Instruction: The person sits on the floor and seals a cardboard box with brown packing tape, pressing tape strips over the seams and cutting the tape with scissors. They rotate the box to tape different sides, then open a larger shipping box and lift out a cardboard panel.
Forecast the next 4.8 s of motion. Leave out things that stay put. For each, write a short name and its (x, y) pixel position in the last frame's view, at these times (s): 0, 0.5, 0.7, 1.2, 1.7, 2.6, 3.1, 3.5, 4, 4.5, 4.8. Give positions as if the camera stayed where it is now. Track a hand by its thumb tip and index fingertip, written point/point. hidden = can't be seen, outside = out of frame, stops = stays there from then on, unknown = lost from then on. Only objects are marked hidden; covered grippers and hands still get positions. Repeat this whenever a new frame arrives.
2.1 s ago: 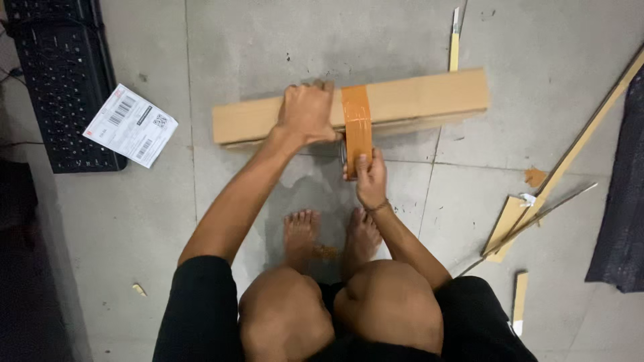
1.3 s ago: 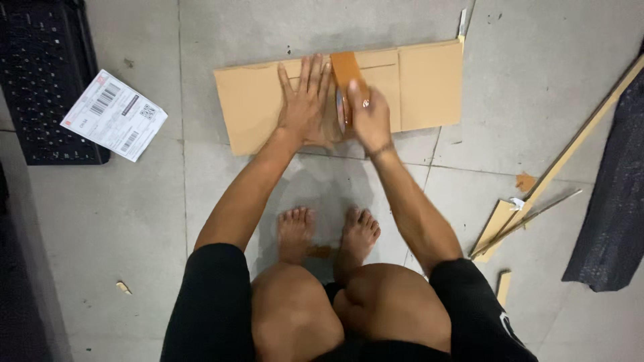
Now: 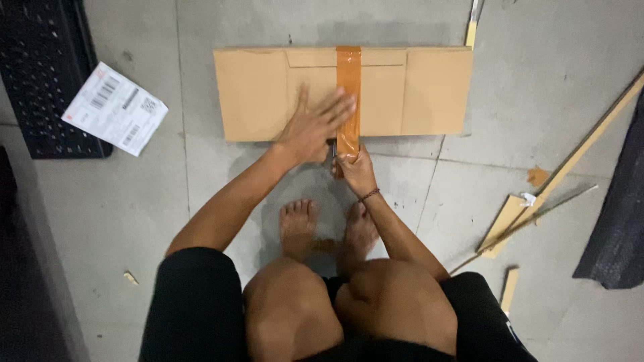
long cardboard box: (342, 93) (343, 96) (342, 96) (339, 97) (339, 96) (339, 78) stops
brown packing tape roll: (346, 163) (346, 171) (348, 172) (341, 171) (345, 173) (329, 157) (329, 158) (330, 160) (324, 177) (273, 177) (184, 135)
yellow utility knife: (472, 26) (472, 26) (472, 26) (472, 26) (472, 26) (472, 26) (455, 55) (375, 131) (410, 146) (444, 153) (444, 153)
left hand: (322, 148)/(355, 103) (349, 161)/(340, 147) (354, 161)/(352, 148) (347, 155)/(348, 149) (352, 160)/(346, 145) (338, 126)/(343, 139) (327, 129)/(337, 135) (327, 143)/(337, 139) (321, 156)/(324, 151) (258, 161)/(262, 156) (193, 119)/(174, 113)
right hand: (337, 147)/(342, 146) (359, 136)/(371, 128) (345, 103)/(352, 43) (342, 138)/(331, 119) (340, 148)/(343, 113) (484, 33)/(487, 31) (460, 79)/(453, 74) (393, 145)/(372, 128) (418, 159)/(408, 143) (315, 140)/(311, 128) (431, 127)/(426, 133)

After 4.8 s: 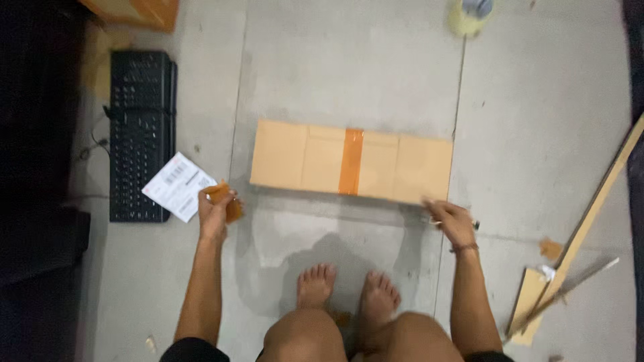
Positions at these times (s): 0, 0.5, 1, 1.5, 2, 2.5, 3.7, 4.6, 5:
long cardboard box: (351, 162) (336, 168) (347, 164) (427, 152) (408, 245) (396, 229) (371, 223) stops
brown packing tape roll: (225, 203) (233, 189) (243, 199) (317, 220) (275, 305) (271, 249) (248, 228) (407, 324) (496, 358)
left hand: (234, 191)/(221, 187) (246, 180)/(224, 171) (251, 183)/(233, 175) (317, 195)/(310, 188) (320, 238)/(266, 198) (312, 217)/(261, 202) (274, 202)/(233, 174) (371, 290)/(377, 277) (396, 306)/(400, 255)
right hand: (431, 201)/(429, 208) (418, 185)/(426, 177) (431, 188)/(448, 159) (504, 231)/(548, 146) (431, 293)/(440, 256) (406, 268)/(494, 181) (412, 304)/(412, 208) (381, 302)/(388, 284) (446, 293)/(450, 294)

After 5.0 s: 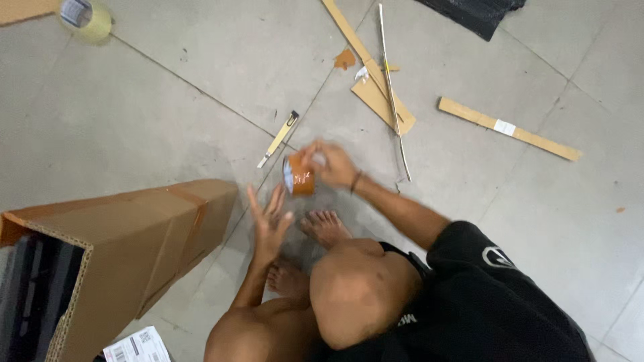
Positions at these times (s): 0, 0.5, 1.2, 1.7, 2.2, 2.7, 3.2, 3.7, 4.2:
long cardboard box: (111, 261) (111, 261) (111, 261) (111, 261) (90, 223) (99, 226) (81, 229) (83, 223) (70, 226)
brown packing tape roll: (299, 174) (283, 57) (275, 62) stops
rectangular cardboard panel: (383, 106) (383, 106) (358, 86) outside outside (16, 260) outside (1, 247) (3, 244)
left hand: (288, 213)/(247, 188) (255, 245)/(253, 233) (54, 361)/(47, 353) (48, 344)/outside (38, 313)/outside (50, 318)/outside (22, 334)/outside (16, 328)/outside (18, 322)/outside
right hand: (302, 163)/(305, 160) (268, 75)/(251, 61) (354, 108)/(370, 87) (91, 217)/(15, 224) (57, 249)/outside (84, 242)/(15, 251) (60, 233)/(13, 244) (22, 143)/(19, 121) (21, 145)/(51, 144)

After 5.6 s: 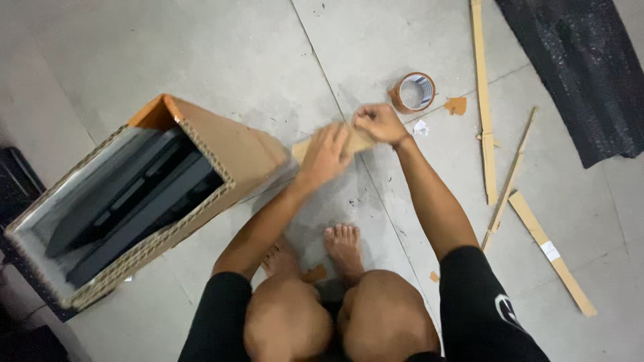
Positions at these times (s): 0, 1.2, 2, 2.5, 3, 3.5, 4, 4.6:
yellow utility knife: hidden (351, 125) (344, 131) (343, 134) (356, 145) (352, 128) (348, 130) (354, 139)
rectangular cardboard panel: (334, 145) (319, 131) (320, 130) (321, 129) (322, 129) (324, 136) stops
left hand: (351, 158)/(348, 129) (339, 134)/(337, 108) (338, 130)/(335, 104) (339, 128)/(334, 102) (341, 129)/(333, 103) (345, 140)/(338, 115) (344, 140)/(337, 113) (335, 153)/(340, 122)
right hand: (352, 120)/(352, 122) (353, 137)/(352, 113) (343, 136)/(341, 109) (344, 136)/(342, 106) (361, 162)/(356, 132) (353, 136)/(347, 113) (351, 139)/(343, 115) (355, 151)/(351, 123)

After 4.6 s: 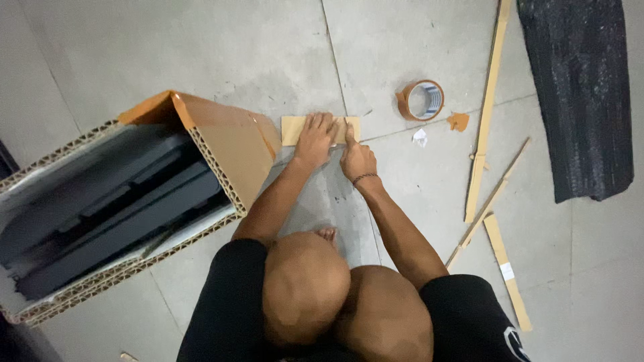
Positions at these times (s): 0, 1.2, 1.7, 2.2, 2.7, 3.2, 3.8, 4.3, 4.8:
yellow utility knife: (349, 136) (398, 150) (355, 181) (354, 184) (354, 198) (343, 179) (339, 182) (336, 176) (334, 175)
rectangular cardboard panel: (320, 131) (319, 151) (311, 158) (309, 160) (308, 149) (305, 158) stops
left hand: (328, 147)/(339, 117) (336, 160)/(341, 147) (325, 167)/(332, 159) (327, 164)/(331, 158) (317, 152)/(321, 144) (320, 158)/(321, 155) (320, 160)/(321, 155) (320, 160)/(322, 156) (313, 161)/(317, 154)
right hand: (348, 149)/(350, 120) (385, 150)/(390, 135) (354, 192)/(357, 172) (355, 193)/(352, 171) (353, 208)/(350, 189) (342, 190)/(342, 169) (337, 193)/(340, 170) (335, 189)/(335, 164) (336, 190)/(335, 169)

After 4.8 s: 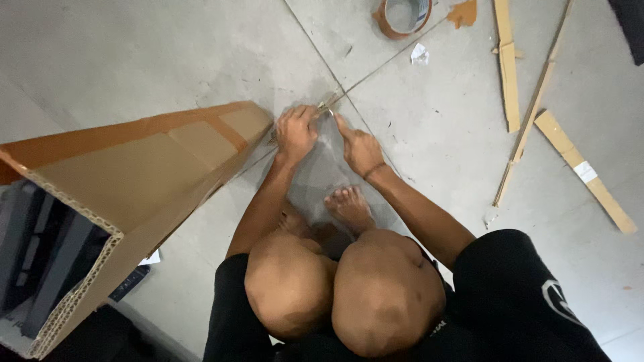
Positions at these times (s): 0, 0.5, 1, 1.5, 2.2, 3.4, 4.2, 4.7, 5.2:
long cardboard box: (116, 211) (116, 211) (116, 211) (87, 182) (87, 176) (54, 185) outside stops
brown packing tape roll: (404, 13) (404, 13) (404, 13) (404, 13) (404, 13) (404, 13) outside (364, 3) outside
yellow utility knife: (339, 124) (422, 138) (422, 138) (422, 138) (422, 138) (422, 138) (422, 138) (422, 138) hidden
rectangular cardboard panel: (300, 121) (308, 160) outside outside outside outside outside stops
left hand: (312, 117)/(314, 107) (312, 136)/(313, 115) (84, 312)/outside (56, 292)/outside (97, 306)/outside (86, 264)/(1, 247) outside outside outside
right hand: (350, 138)/(340, 116) (391, 133)/(390, 119) (29, 208)/outside (26, 152)/(1, 100) (59, 139)/(68, 86) (101, 117)/(66, 66) (379, 10)/outside outside outside

